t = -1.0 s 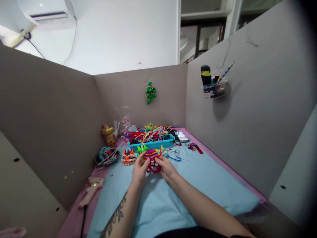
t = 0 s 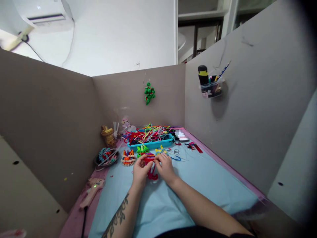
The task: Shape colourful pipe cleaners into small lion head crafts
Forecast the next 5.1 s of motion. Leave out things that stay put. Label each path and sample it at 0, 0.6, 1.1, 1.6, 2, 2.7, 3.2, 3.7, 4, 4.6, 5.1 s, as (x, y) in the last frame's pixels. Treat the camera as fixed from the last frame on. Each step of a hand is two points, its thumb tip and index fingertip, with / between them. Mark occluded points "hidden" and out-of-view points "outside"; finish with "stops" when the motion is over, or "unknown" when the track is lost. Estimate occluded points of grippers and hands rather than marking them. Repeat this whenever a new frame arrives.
red pipe cleaner lion head frame: (151, 167) (149, 166) (151, 167) (151, 166) (150, 165) (150, 167) (147, 165) (147, 164) (158, 162) (155, 171) (151, 162)
left hand: (152, 161)/(147, 156) (148, 159)/(144, 155) (149, 160)/(145, 155) (151, 161)/(147, 155) (149, 160)/(146, 155) (150, 161)/(145, 153) (149, 160)/(141, 152) (149, 160)/(141, 154) (149, 160)/(147, 157) (153, 174)/(153, 161) (153, 167)/(149, 159)
right hand: (156, 160)/(154, 162) (155, 160)/(154, 161) (152, 163)/(155, 161) (155, 162)/(157, 164) (154, 162)/(157, 160) (156, 162)/(152, 162) (155, 161)/(153, 163) (156, 157)/(154, 160) (164, 153)/(161, 155) (159, 164)/(156, 167) (153, 160)/(154, 159)

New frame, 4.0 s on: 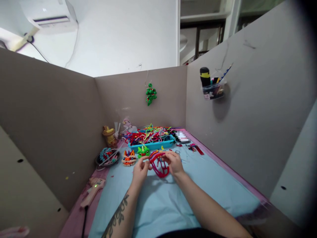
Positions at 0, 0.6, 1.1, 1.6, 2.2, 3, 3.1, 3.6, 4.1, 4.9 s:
red pipe cleaner lion head frame: (159, 163) (156, 172) (152, 163) (152, 163) (154, 164) (151, 162) (150, 162) (150, 158) stops
left hand: (150, 161)/(148, 158) (154, 175)/(154, 162) (154, 167)/(150, 159) (156, 168)/(151, 159) (157, 170)/(153, 160) (154, 168)/(149, 158) (150, 163)/(147, 157) (149, 161)/(147, 159) (149, 163)/(149, 163) (149, 164)/(148, 169)
right hand: (165, 154)/(162, 156) (160, 165)/(157, 168) (154, 160)/(155, 160) (155, 162)/(156, 163) (153, 163)/(154, 162) (155, 160)/(154, 165) (156, 159)/(153, 161) (155, 164)/(154, 165) (154, 165)/(151, 165) (160, 162)/(156, 162)

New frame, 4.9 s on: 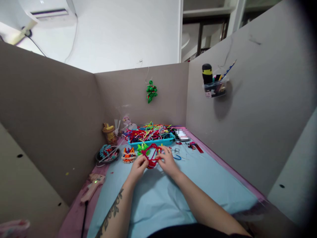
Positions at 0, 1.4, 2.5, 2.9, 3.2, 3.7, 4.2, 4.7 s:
red pipe cleaner lion head frame: (152, 157) (154, 160) (154, 164) (153, 166) (153, 164) (153, 162) (154, 159) (154, 159)
right hand: (159, 159)/(155, 159) (152, 162)/(151, 163) (155, 162)/(155, 164) (154, 163)/(156, 164) (152, 164)/(153, 160) (153, 159)/(154, 157) (155, 158)/(156, 155) (156, 157)/(158, 153)

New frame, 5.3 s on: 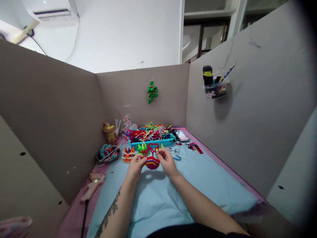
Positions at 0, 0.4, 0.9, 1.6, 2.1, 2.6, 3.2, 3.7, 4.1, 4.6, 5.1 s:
left hand: (147, 158)/(143, 158) (143, 157)/(140, 156) (151, 161)/(148, 160) (153, 165)/(150, 164) (154, 167)/(151, 165) (152, 164)/(148, 163) (153, 165)/(149, 164) (150, 165)/(149, 165) stops
right hand: (158, 155)/(158, 152) (155, 159)/(154, 158) (156, 157)/(159, 161) (161, 152)/(162, 155) (162, 152)/(163, 154) (161, 152)/(162, 154) (161, 152)/(162, 154) (160, 155)/(162, 156) (160, 157)/(163, 159) (160, 154)/(161, 154) (160, 155)/(161, 159)

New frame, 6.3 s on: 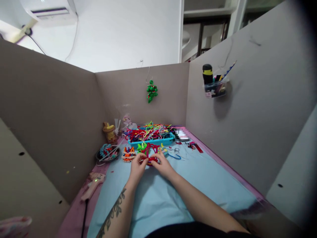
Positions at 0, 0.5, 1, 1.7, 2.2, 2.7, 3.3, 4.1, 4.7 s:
red pipe cleaner lion head frame: (151, 156) (153, 155) (153, 153) (154, 152) (154, 152) (158, 148) (158, 147) (155, 150) (155, 151)
right hand: (152, 162)/(151, 159) (153, 160)/(154, 162) (153, 160)/(153, 163) (154, 161)/(153, 163) (155, 159)/(153, 160) (157, 158)/(155, 157) (157, 157)/(155, 156) (156, 159)/(153, 158) (155, 160)/(153, 159)

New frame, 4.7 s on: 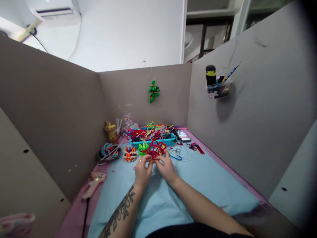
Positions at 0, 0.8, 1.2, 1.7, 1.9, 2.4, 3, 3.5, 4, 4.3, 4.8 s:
left hand: (152, 161)/(151, 157) (154, 161)/(153, 158) (153, 164)/(155, 159) (152, 159)/(150, 156) (155, 161)/(153, 159) (152, 159)/(152, 160) (151, 159)/(151, 162) (154, 163)/(155, 164) (152, 162)/(153, 164) (153, 161)/(154, 164) (152, 162)/(154, 161)
right hand: (156, 160)/(154, 160) (158, 157)/(157, 158) (155, 162)/(155, 164) (158, 154)/(158, 156) (156, 157)/(159, 160) (157, 156)/(159, 160) (157, 157)/(157, 154) (156, 159)/(156, 161) stops

